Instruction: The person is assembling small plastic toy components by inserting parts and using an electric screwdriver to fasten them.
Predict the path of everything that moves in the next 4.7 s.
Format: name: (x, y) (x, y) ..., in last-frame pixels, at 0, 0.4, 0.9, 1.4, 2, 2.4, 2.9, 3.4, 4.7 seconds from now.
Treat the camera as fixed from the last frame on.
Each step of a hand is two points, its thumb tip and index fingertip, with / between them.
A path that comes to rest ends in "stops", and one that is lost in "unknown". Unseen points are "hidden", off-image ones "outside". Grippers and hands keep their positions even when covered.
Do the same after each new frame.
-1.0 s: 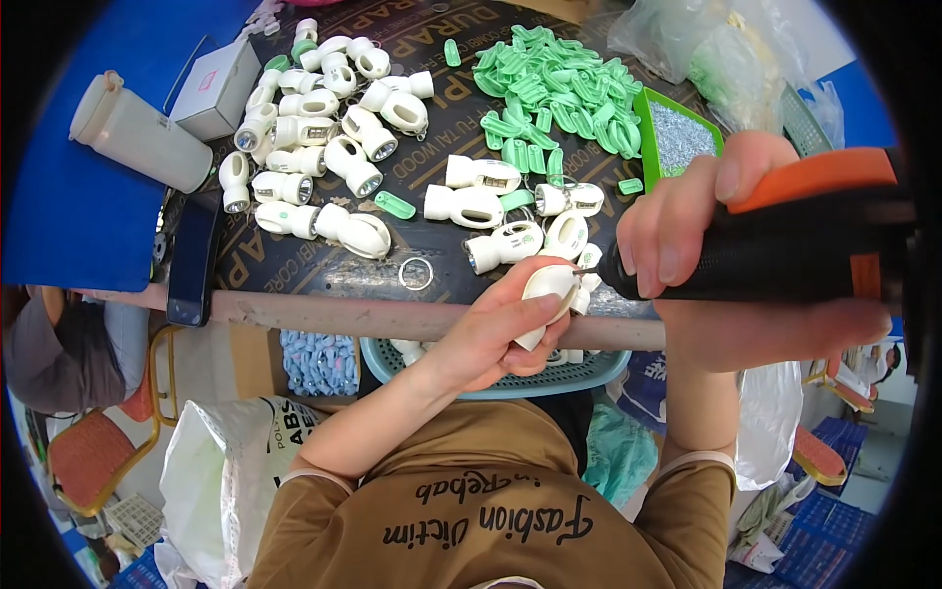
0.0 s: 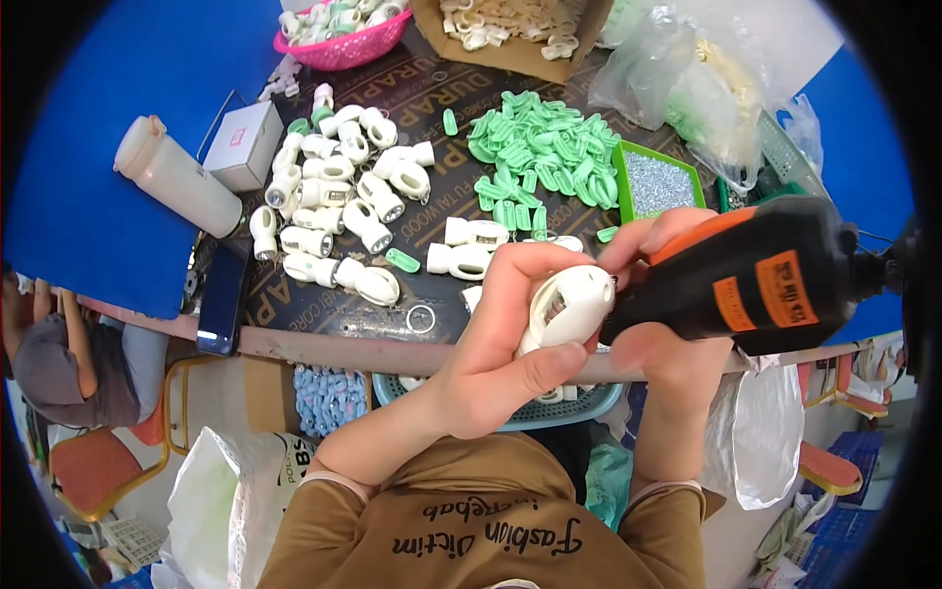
black and orange electric screwdriver: (736, 277) (743, 254) (745, 280) (738, 334) (740, 338) (769, 341) (781, 246) (754, 215) (721, 253)
white toy flashlight: (567, 312) (582, 332) (553, 256) (525, 259) stops
white toy flashlight: (403, 158) (403, 158) (403, 158) (403, 158) (473, 88) (539, 257) (553, 315) (531, 327) (546, 336)
left hand: (584, 359)/(586, 260) (596, 381)/(588, 288) (556, 273)/(553, 230) (425, 105)/(434, 107) (447, 77)/(438, 74) (516, 288)/(542, 238) (523, 302)/(555, 291) (538, 327)/(550, 296) (552, 354)/(541, 280)
right hand: (591, 366)/(652, 230) (618, 282)/(653, 230) (706, 263)/(725, 232) (687, 326)/(723, 289) (688, 332)/(715, 292) (796, 390)/(761, 292) (832, 278)/(773, 203) (794, 221)/(743, 187) (876, 295)/(761, 150)

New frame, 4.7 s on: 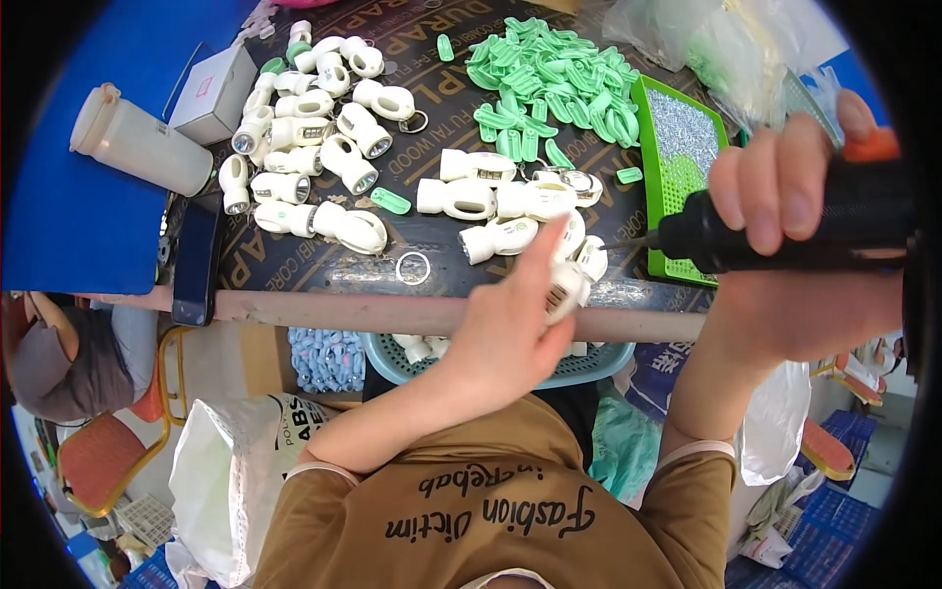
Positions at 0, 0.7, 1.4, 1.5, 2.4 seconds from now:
black and orange electric screwdriver: (795, 218) (768, 208) (764, 214) (762, 222) (774, 287)
white toy flashlight: (561, 292) (539, 287) (543, 287) (542, 286) (551, 282)
left hand: (565, 311)/(554, 225) (569, 304)/(576, 259) stops

